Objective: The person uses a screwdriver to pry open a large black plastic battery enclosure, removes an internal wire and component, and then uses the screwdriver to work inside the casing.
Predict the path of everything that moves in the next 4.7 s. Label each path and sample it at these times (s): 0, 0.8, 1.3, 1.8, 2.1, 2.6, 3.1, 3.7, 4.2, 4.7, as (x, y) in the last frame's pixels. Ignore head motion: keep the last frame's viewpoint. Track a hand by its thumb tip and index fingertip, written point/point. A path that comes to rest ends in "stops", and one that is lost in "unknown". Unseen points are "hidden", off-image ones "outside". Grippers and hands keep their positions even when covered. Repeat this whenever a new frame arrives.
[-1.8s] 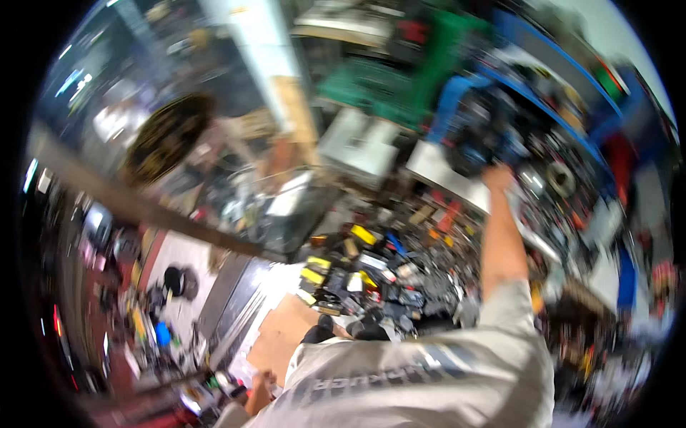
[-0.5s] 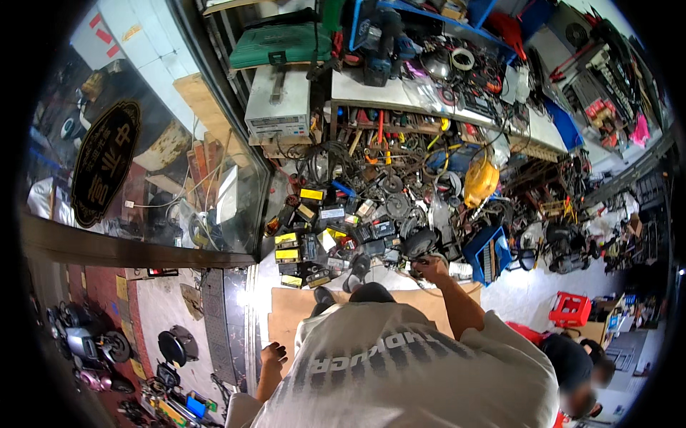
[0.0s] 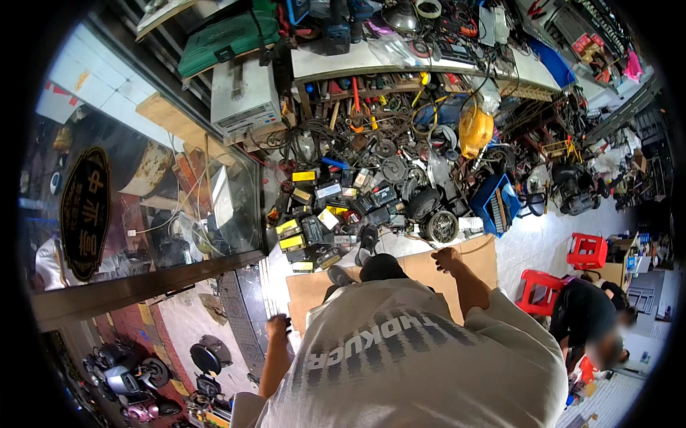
long red-handled screwdriver: hidden hidden hidden hidden hidden hidden hidden (368, 200) (222, 376) (181, 347)
left hand: (281, 313)/(286, 315) (293, 60)/(289, 57) (286, 47)/(280, 43) (263, 49)/(257, 49) (265, 50)/(260, 50) (277, 59)/(275, 48) (281, 66)/(272, 54) (323, 146)/(329, 143) (188, 377)/(194, 371) (295, 400)/(299, 396)
right hand: (431, 254)/(436, 261) (380, 218)/(382, 223) (382, 131)/(378, 132) (361, 108)/(361, 102) (366, 104)/(362, 105) (377, 101)/(368, 96) (365, 115)/(366, 120) (375, 227)/(376, 224) (240, 376)/(243, 371) (183, 348)/(188, 350)

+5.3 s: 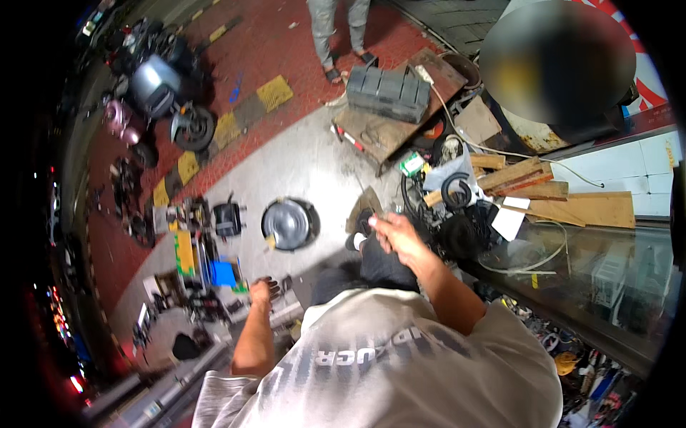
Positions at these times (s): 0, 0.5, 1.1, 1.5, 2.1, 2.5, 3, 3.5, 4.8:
long red-handled screwdriver: (368, 209) (350, 149) (288, 189) (333, 165) (380, 135) (407, 127) (416, 113) (416, 110) (421, 104)
left hand: (266, 278)/(272, 278) (327, 155)/(328, 159) (307, 214)/(306, 224) (332, 196)/(333, 203) (357, 187)/(358, 190) (357, 138)/(358, 133) (399, 82)/(398, 74) (409, 77)/(405, 70) (429, 77)/(430, 74)
right hand: (370, 219)/(374, 226) (347, 160)/(352, 163) (287, 189)/(291, 193) (333, 177)/(335, 179) (380, 149)/(384, 145) (408, 134)/(412, 131) (417, 118)/(421, 118) (416, 117)/(419, 116) (420, 112)/(417, 109)

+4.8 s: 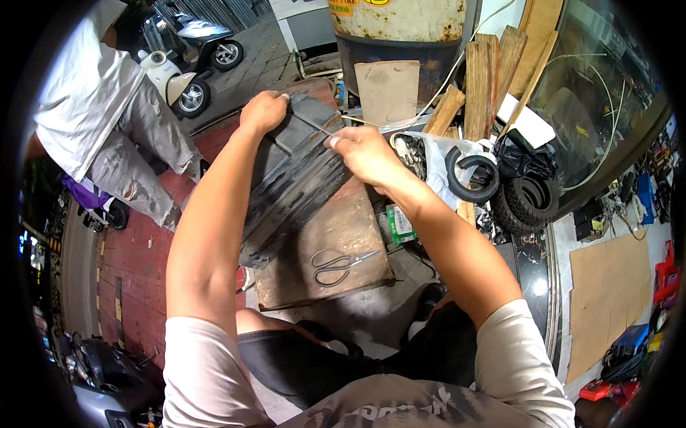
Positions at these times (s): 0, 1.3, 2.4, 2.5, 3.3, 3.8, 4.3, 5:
long red-handled screwdriver: (320, 129) (317, 136) (315, 145) (327, 145) (320, 142) (330, 147) (331, 151) (328, 152)
left hand: (283, 97)/(280, 100) (291, 92)/(286, 94) (274, 104)/(268, 101) (275, 106)/(268, 108) stops
right hand: (335, 138)/(326, 144) (336, 166)/(336, 165) (332, 156)/(329, 164) (334, 160)/(337, 163) (336, 162)/(338, 155) (334, 152)/(339, 150) (345, 157)/(352, 149) (342, 157)/(351, 146)

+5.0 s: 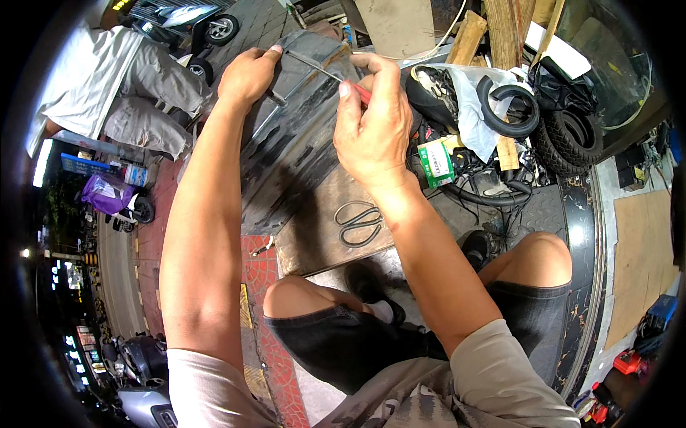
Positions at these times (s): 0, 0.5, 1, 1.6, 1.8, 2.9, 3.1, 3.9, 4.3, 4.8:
left hand: (277, 46)/(265, 54) (278, 47)/(267, 54) (279, 47)/(268, 53) (268, 52)/(267, 54) (268, 53)/(271, 56) (274, 52)/(269, 57) (284, 51)/(266, 58) (327, 66)/(292, 37) (343, 65)/(298, 36) (340, 66)/(285, 41)
right hand: (351, 79)/(361, 65) (341, 82)/(328, 88) (346, 66)/(333, 69) (346, 68)/(353, 66) (350, 69)/(361, 56) (346, 85)/(349, 83) (343, 84)/(335, 89) (351, 90)/(356, 72) (355, 77)/(341, 94) (349, 92)/(355, 81)

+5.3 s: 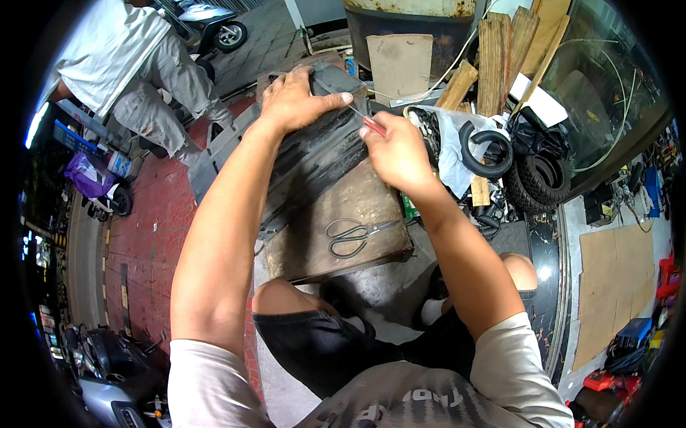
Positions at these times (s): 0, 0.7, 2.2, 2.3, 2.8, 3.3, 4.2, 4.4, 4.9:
right hand: (364, 133)/(368, 132) (369, 117)/(376, 108) (371, 115)/(379, 106) stops

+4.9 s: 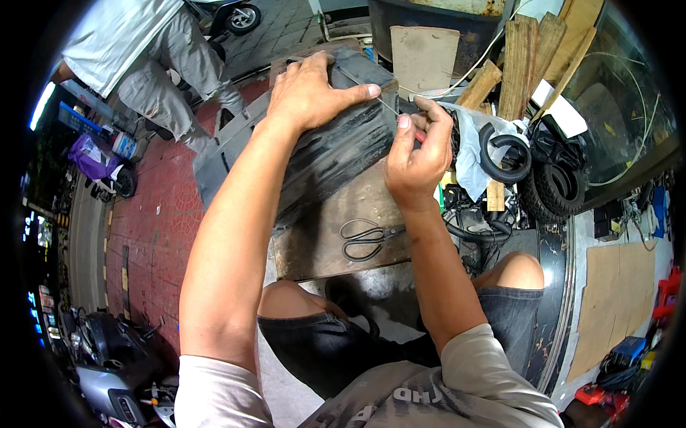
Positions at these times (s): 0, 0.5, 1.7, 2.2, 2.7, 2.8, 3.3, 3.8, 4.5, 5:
right hand: (405, 118)/(417, 105) (398, 124)/(415, 107) (402, 116)/(418, 101) (399, 120)/(417, 105) (404, 118)/(418, 104) (406, 115)/(419, 102) (417, 125)/(418, 134) (412, 121)/(414, 129) (411, 120)/(413, 114) (414, 120)/(421, 107)

